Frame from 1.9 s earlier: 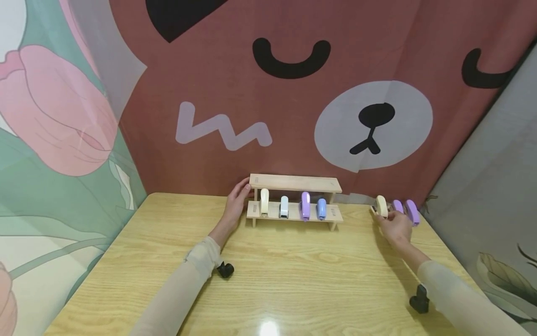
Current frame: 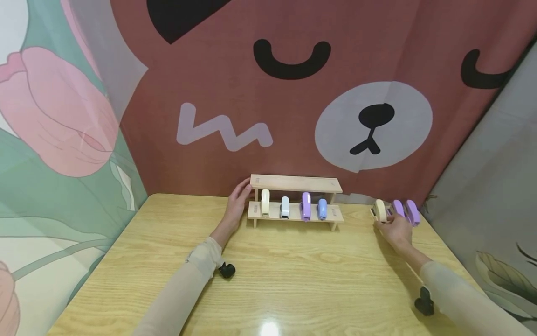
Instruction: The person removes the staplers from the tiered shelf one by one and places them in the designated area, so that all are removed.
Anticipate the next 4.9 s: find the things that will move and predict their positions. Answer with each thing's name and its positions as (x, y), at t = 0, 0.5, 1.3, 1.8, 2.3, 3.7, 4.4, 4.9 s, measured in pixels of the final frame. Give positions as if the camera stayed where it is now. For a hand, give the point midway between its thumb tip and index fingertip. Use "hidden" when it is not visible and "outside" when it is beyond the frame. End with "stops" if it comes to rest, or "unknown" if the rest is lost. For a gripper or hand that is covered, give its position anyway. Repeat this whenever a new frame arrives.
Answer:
right hand: (384, 224) (380, 221) (361, 225) (353, 224) (343, 223) (325, 214) stops

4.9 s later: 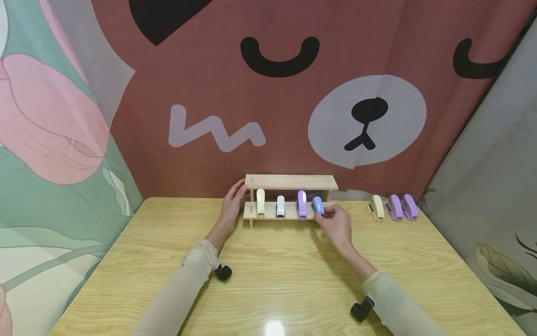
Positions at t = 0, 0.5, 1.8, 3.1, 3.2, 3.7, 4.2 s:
small blue stapler: (318, 205) (318, 205) (349, 205) (408, 218) (410, 219) (416, 224) (417, 227)
right hand: (321, 215) (322, 215) (354, 214) (413, 226) (415, 227) (424, 232) (425, 235)

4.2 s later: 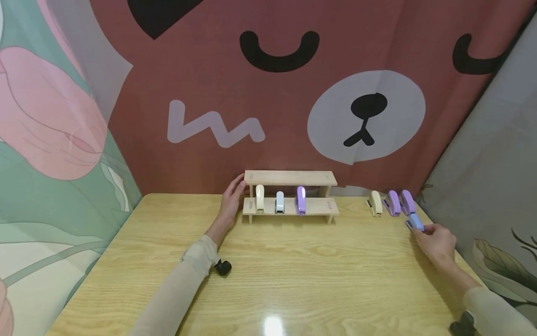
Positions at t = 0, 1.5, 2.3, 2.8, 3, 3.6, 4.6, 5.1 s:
right hand: (423, 231) (423, 228) (393, 224) (373, 223) (364, 221) (333, 215) (304, 209) (301, 209)

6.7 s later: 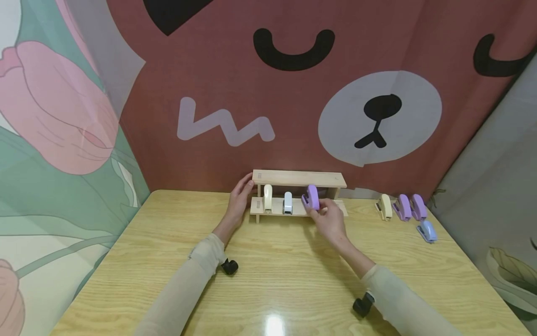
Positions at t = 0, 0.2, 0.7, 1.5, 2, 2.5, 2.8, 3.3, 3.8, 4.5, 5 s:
purple stapler: (311, 198) (313, 198) (322, 199) (346, 203) (366, 206) (388, 213) (399, 218) (410, 223) (411, 226) stops
right hand: (314, 207) (316, 207) (324, 208) (351, 212) (370, 214) (393, 222) (403, 227) (415, 231) (416, 234) stops

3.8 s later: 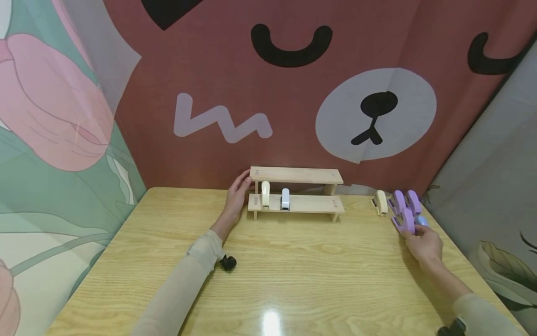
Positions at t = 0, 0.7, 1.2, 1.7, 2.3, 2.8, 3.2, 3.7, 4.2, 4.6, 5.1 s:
right hand: (411, 229) (410, 232) (409, 232) (410, 226) (383, 216) (361, 212) (344, 211) (321, 207) (299, 208) (287, 204) (285, 205)

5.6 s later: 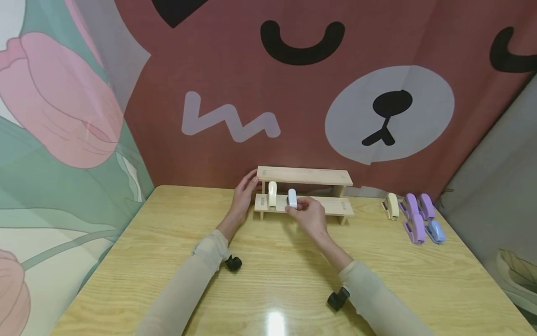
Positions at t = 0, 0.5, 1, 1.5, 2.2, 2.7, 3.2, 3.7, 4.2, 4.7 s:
small white stapler: (292, 198) (293, 197) (296, 197) (303, 198) (320, 202) (340, 206) (368, 214) (386, 221) stops
right hand: (292, 206) (295, 204) (297, 204) (304, 204) (320, 210) (341, 214) (369, 221) (387, 228) (391, 229) (392, 231)

